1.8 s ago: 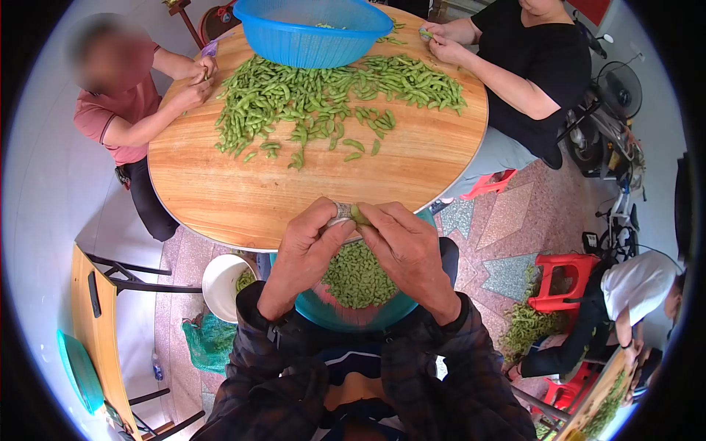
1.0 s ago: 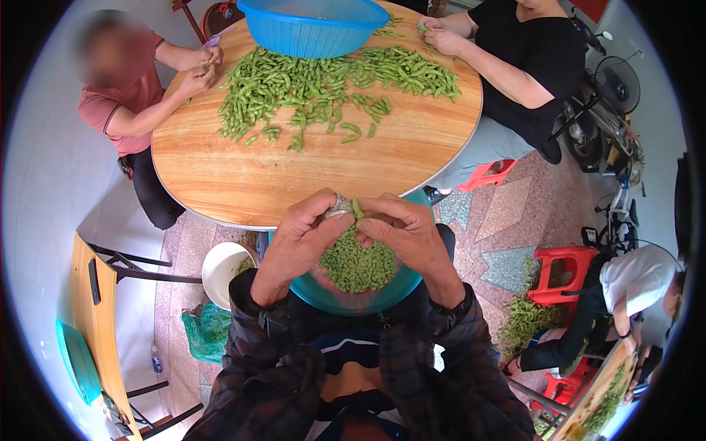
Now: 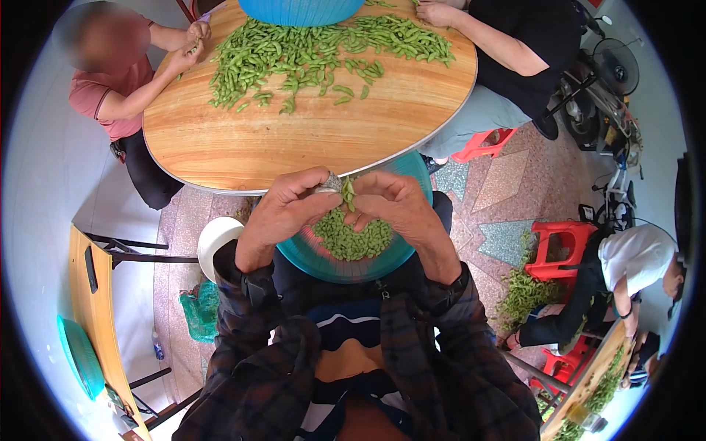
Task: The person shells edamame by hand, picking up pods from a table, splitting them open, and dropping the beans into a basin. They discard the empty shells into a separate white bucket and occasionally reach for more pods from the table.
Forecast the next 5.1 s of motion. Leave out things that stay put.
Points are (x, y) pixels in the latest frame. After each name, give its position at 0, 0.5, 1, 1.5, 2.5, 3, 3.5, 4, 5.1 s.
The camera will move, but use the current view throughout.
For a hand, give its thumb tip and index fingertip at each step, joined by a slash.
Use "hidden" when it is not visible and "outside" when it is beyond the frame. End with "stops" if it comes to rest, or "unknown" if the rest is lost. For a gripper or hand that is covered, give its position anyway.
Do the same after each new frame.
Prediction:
green edamame pod: (349, 194) (348, 201) (344, 201) (341, 193) (342, 202) (343, 215) stops
left hand: (336, 200)/(334, 203) (336, 205)/(338, 208) (333, 203)/(334, 206) (335, 209)/(334, 209) (334, 205)/(332, 212) (339, 215)/(336, 224) (341, 220)/(339, 224) (339, 220)/(337, 225) (339, 214)/(332, 221)
right hand: (356, 200)/(348, 195) (356, 205)/(349, 203) (357, 206)/(347, 202) (350, 203)/(346, 194) (350, 201)/(342, 199) (349, 212)/(344, 211) (349, 218)/(345, 214) (349, 212)/(344, 212) (345, 222)/(345, 222)

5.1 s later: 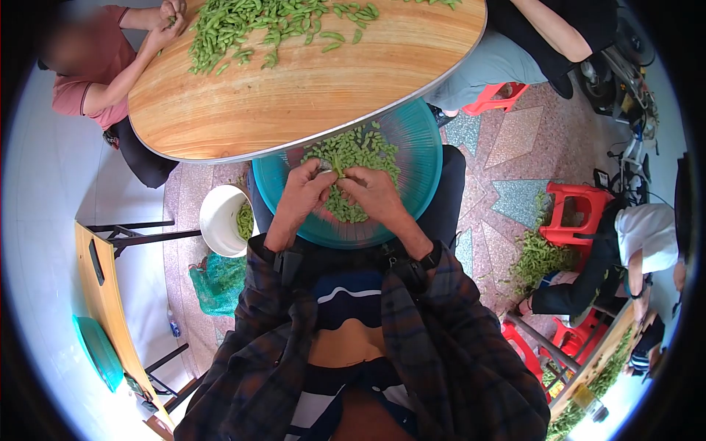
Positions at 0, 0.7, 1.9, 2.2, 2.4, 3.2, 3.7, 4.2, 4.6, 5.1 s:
green edamame pod: (339, 174) (346, 179) (280, 179) hidden hidden hidden hidden hidden hidden hidden
green edamame pod: (331, 47) (331, 47) (331, 47) (331, 47) (331, 47) (331, 47) (329, 47) (337, 57) (316, 116) (314, 140)
left hand: (334, 173)/(328, 182) (340, 185)/(336, 185) (276, 185)/(275, 195) (206, 221)/(209, 217) (202, 228)/(204, 227) (186, 215)/(191, 212) (177, 229)/(182, 227) (186, 218)/(191, 213) (266, 145)/(271, 139) (299, 153)/(301, 149)
right hand: (342, 182)/(343, 183) (349, 179)/(343, 185) (353, 183)/(342, 178) (351, 185)/(346, 180) (348, 183)/(343, 179) (331, 137)/(326, 131) (325, 54)/(318, 39) (330, 55)/(327, 49) (309, 115)/(300, 102) (318, 146)/(307, 131)

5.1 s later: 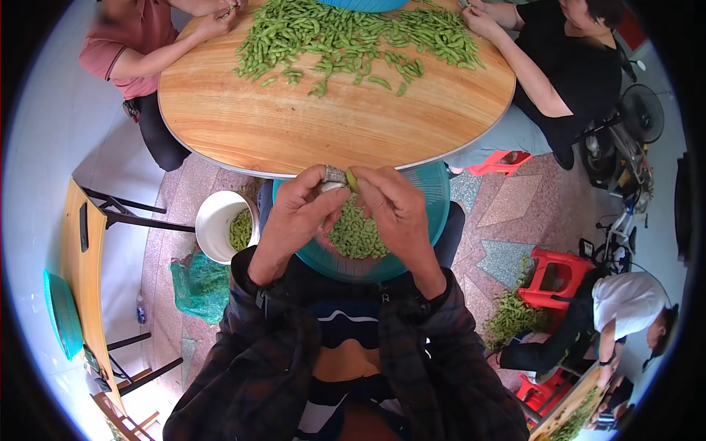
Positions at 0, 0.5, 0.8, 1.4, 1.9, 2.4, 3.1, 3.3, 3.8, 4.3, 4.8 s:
green edamame pod: (352, 180) (354, 183) (358, 187) (362, 199) (365, 217) (364, 217) (339, 212) (282, 209) hidden hidden hidden
left hand: (345, 191)/(345, 188) (353, 194)/(352, 196) (355, 197)/(350, 200) (360, 212)/(356, 206) (360, 225)/(356, 217) (362, 229)/(360, 224) (333, 221)/(331, 222) (279, 214)/(277, 214) (221, 231)/(222, 232) (218, 205)/(218, 210) (240, 183)/(240, 184)
right hand: (362, 190)/(355, 173) (369, 199)/(365, 177) (369, 203)/(368, 179) (376, 209)/(364, 197) (381, 225)/(377, 211) (382, 214)/(369, 214) (367, 212)/(357, 212) (362, 222)/(358, 219) (409, 191)/(403, 191) (453, 57)/(455, 47) (452, 59)/(456, 52)

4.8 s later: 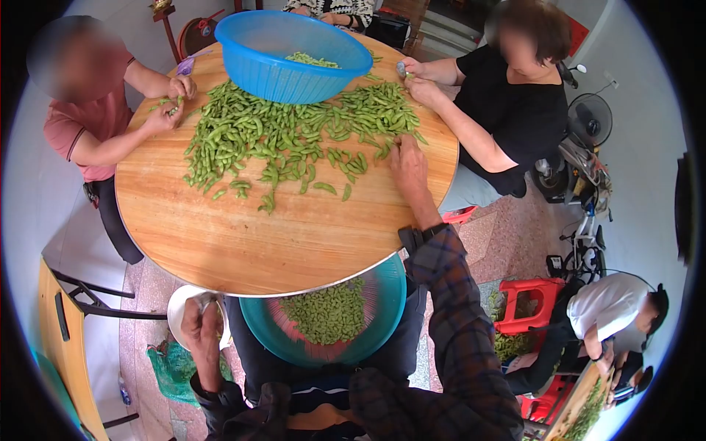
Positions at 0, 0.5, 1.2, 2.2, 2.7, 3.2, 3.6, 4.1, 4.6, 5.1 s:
green edamame pod: (386, 150) (324, 255) (325, 284) (323, 287) (329, 293) (328, 302) (327, 302) (322, 308) (327, 307) (327, 311)
left hand: (210, 306)/(211, 307) (318, 275)/(318, 276) (321, 299)/(322, 297) (323, 300)/(315, 299) (325, 306)/(326, 303) (321, 313)/(327, 302) (318, 311)/(321, 306) (319, 320)/(319, 318) (324, 318)/(316, 320) (324, 314)/(321, 318)
right hand: (395, 148)/(398, 139) (334, 274)/(332, 256) (335, 303)/(336, 286) (336, 303)/(337, 291) (338, 309)/(330, 292) (343, 307)/(328, 300) (345, 304)/(328, 301) (332, 314)/(322, 312) stops

